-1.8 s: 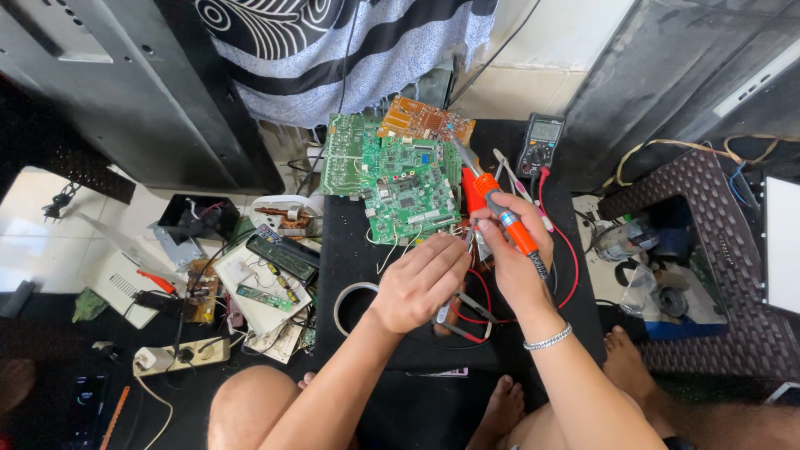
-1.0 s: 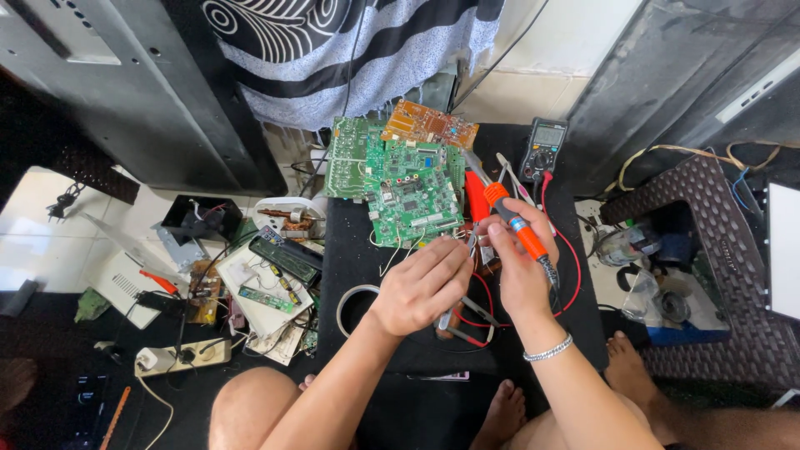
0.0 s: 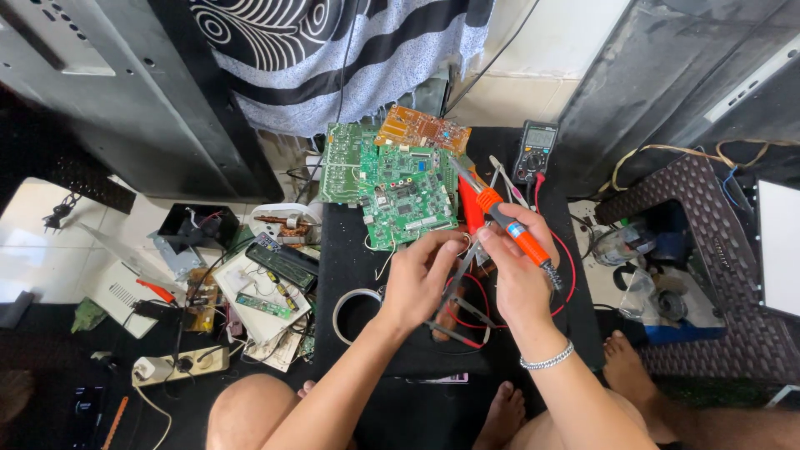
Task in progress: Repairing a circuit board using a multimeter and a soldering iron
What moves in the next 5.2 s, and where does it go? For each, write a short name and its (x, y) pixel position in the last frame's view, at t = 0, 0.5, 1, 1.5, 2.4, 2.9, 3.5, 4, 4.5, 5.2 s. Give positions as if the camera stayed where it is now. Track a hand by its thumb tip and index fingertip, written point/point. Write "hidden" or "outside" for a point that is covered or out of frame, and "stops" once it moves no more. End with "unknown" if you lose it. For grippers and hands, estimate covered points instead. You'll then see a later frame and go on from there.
orange soldering iron: (490, 201) (504, 200) (669, 213) (588, 250) (549, 260) (543, 259) stops
metal tweezers: (461, 266) (468, 254) (486, 243) (503, 215) (492, 216) stops
left hand: (455, 245)/(464, 233) (477, 249)/(483, 256) (492, 243)/(495, 252) (510, 195)/(515, 216) (497, 187)/(505, 207) stops
right hand: (481, 231)/(503, 207) (496, 230)/(514, 208) (705, 232)/(693, 214) (605, 293)/(605, 262) (562, 307)/(559, 274) (556, 306)/(555, 273) stops

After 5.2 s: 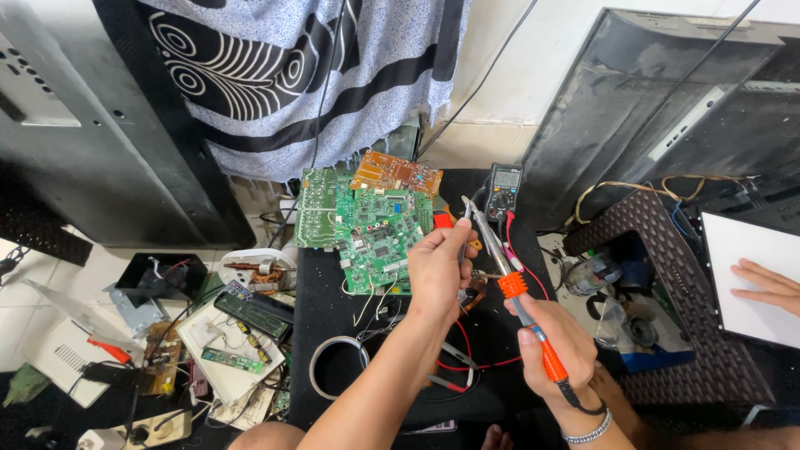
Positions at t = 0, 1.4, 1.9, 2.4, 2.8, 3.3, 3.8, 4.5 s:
orange soldering iron: (512, 285) (629, 250) (646, 277) (633, 261) (638, 182) (566, 216) (557, 217) (551, 222)
metal tweezers: (461, 249) (475, 227) (471, 247) (489, 257) (439, 274) (426, 265) stops
left hand: (465, 220)/(474, 239) (478, 225)/(479, 249) (470, 251)/(471, 262) (483, 259)/(477, 268) (466, 268)/(439, 277) (453, 266)/(435, 278) stops
right hand: (527, 331)/(524, 297) (646, 286)/(642, 257) (661, 294)/(659, 283) (642, 268)/(647, 262) (681, 161)/(659, 178) (594, 189)/(589, 203) (578, 193)/(577, 204) (571, 195)/(569, 208)

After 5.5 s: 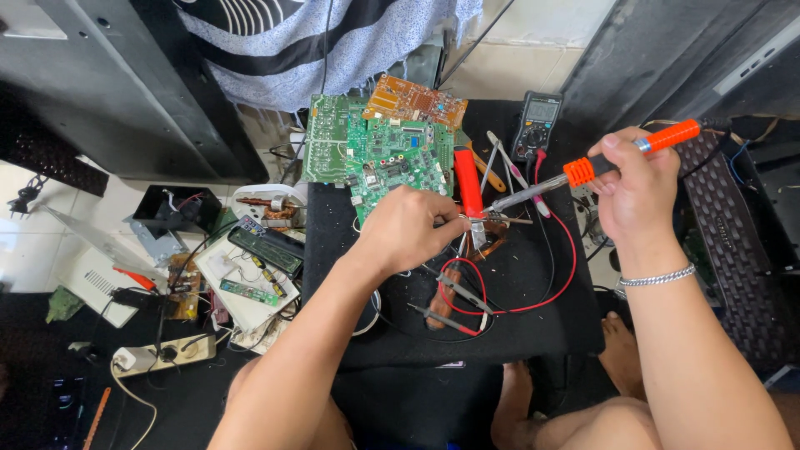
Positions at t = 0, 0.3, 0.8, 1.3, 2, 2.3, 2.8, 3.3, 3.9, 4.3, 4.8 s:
orange soldering iron: (579, 172) (600, 163) (714, 206) (674, 165) (564, 180) (563, 178) (559, 182) (559, 182) (558, 183) (557, 182) (594, 177)
metal tweezers: (441, 220) (442, 222) (422, 228) (439, 225) (429, 217) (432, 218) (435, 220) (433, 221) (434, 222) (433, 223) (347, 205)
left hand: (465, 221)/(447, 231) (465, 223)/(446, 231) (459, 227)/(446, 233) (456, 229)/(449, 229) (442, 225)/(428, 231) (445, 226)/(430, 231) (451, 227)/(436, 233) (450, 227)/(435, 231) (450, 228)/(436, 232) (449, 229)/(436, 234) (365, 214)/(347, 224)
right hand: (609, 142)/(607, 156) (632, 135)/(629, 151) (709, 227)/(711, 214) (696, 158)/(698, 155) (582, 156)/(577, 162) (581, 155)/(576, 159) (576, 159)/(571, 163) (575, 159)/(571, 164) (574, 160)/(569, 166) (574, 160)/(570, 165) (616, 161)/(619, 174)

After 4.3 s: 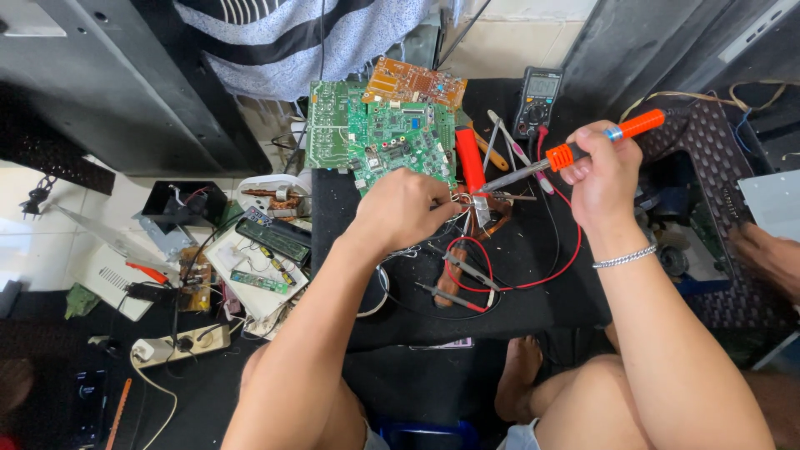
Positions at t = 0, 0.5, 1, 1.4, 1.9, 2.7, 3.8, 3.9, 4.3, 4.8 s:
orange soldering iron: (560, 157) (597, 150) (607, 148) (604, 149) (603, 141) (555, 127) (598, 137) (587, 128) (544, 131) (539, 137)
metal tweezers: (436, 204) (351, 190) (351, 224) (347, 229) (403, 189) (515, 110) (550, 177) (550, 177) hidden hidden
left hand: (453, 208)/(440, 214) (369, 197)/(351, 208) (351, 227)/(332, 239) (343, 231)/(324, 250) (314, 186)/(317, 203) (453, 152)/(451, 135) (349, 152)/(336, 138) (352, 157)/(336, 141) (375, 166)/(350, 133) (395, 176)/(373, 123)
right hand: (577, 133)/(572, 139) (619, 132)/(622, 146) (633, 131)/(632, 151) (629, 132)/(627, 151) (631, 129)/(626, 138) (539, 159)/(545, 139) (603, 145)/(611, 133) (601, 139)/(612, 133) (585, 133)/(570, 126) (584, 136)/(565, 131)

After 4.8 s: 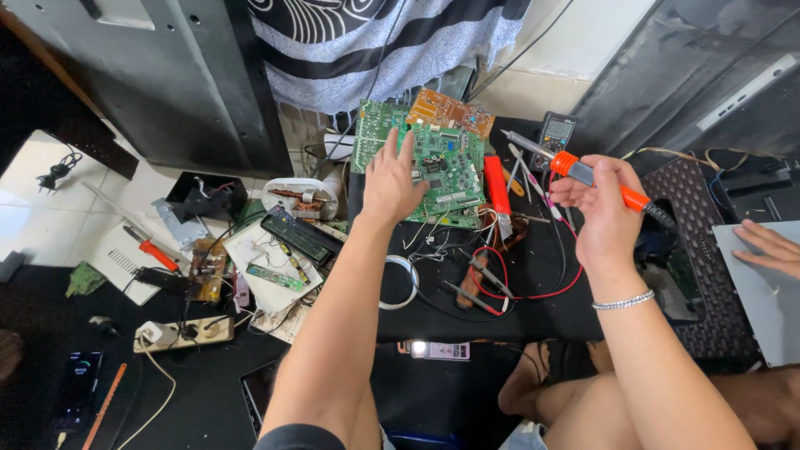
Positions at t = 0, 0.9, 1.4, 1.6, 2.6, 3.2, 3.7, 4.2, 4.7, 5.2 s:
orange soldering iron: (564, 164) (556, 168) (555, 164) (551, 162) (508, 192) stops
green circuit board with black chips and ports: (439, 183) (442, 181) (435, 168) (436, 157) (436, 169) stops
left hand: (427, 187)/(413, 139) (432, 172)/(429, 141) (423, 171)/(412, 153) (421, 165)/(399, 157) (432, 182)/(402, 171) stops
right hand: (602, 166)/(586, 161) (587, 168)/(572, 165) (587, 166)/(570, 163) (584, 164)/(568, 159) (528, 187)/(518, 183) stops

